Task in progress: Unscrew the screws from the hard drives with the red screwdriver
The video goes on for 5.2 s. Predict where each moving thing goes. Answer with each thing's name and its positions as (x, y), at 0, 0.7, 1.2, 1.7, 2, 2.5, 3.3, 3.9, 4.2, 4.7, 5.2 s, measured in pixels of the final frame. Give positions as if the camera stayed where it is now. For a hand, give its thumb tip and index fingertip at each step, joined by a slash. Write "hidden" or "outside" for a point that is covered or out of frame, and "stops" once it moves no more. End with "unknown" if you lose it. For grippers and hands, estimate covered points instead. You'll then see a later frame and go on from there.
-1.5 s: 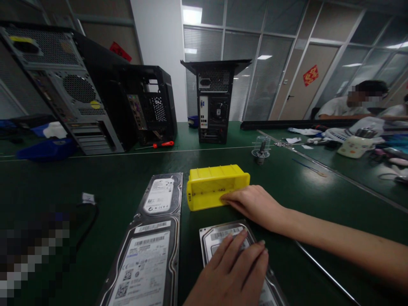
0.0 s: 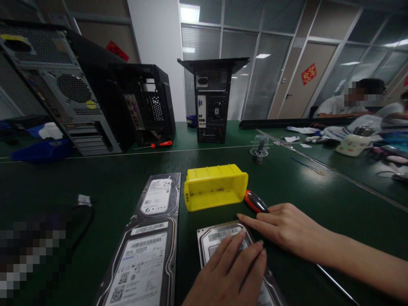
left hand: (250, 277)/(266, 257) (249, 277)/(265, 257) (247, 275)/(266, 256) (249, 276)/(266, 257) (250, 275)/(266, 256) (247, 276)/(265, 257) (247, 274)/(266, 256) (258, 278)/(266, 256) stops

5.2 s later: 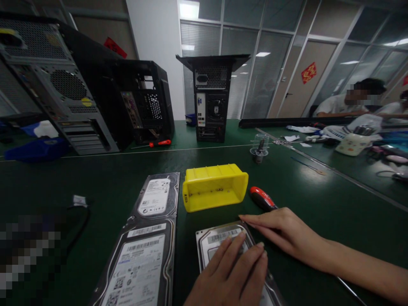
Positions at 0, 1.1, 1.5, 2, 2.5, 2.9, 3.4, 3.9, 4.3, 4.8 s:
large red and black screwdriver: (273, 207) (321, 117) (265, 160) (260, 165) (260, 165) (260, 167) (263, 164) (261, 167) stops
left hand: (259, 282)/(267, 259) (248, 280)/(267, 260) (254, 280)/(267, 259) (257, 280)/(267, 259) (258, 284)/(268, 261) (256, 278)/(266, 258) (258, 280)/(267, 258) (258, 278)/(266, 258) (259, 277)/(267, 259) (255, 278)/(267, 259)
right hand: (259, 227)/(239, 217) (311, 109)/(310, 94) (268, 150)/(271, 130) (260, 157)/(261, 142) (261, 157)/(260, 140) (263, 159)/(262, 142) (264, 156)/(265, 140) (264, 162)/(267, 126) (260, 162)/(265, 129) (259, 168)/(280, 103)

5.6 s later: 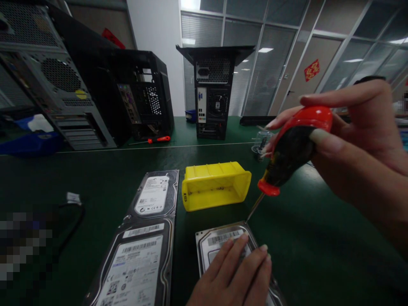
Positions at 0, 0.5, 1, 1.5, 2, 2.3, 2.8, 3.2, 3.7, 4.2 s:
large red and black screwdriver: (277, 173) (287, 178) (285, 177) (285, 175) (285, 175) (281, 171) (283, 175) (286, 180) (285, 179) (283, 175)
right hand: (324, 141)/(317, 107) (331, 157)/(346, 110) (306, 153)/(316, 124) (348, 126)/(322, 120) (344, 132)/(325, 122) (324, 128)/(314, 117) (349, 119)/(322, 113) (352, 130)/(332, 123) (342, 136)/(326, 130) (327, 128)/(326, 123)

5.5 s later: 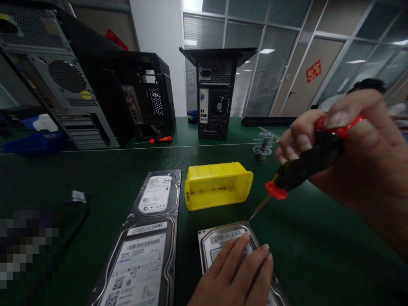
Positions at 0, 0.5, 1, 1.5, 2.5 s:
right hand: (346, 130)/(336, 130) (360, 123)/(327, 125) (366, 132)/(336, 130) (341, 130)/(326, 125) (357, 120)/(323, 131)

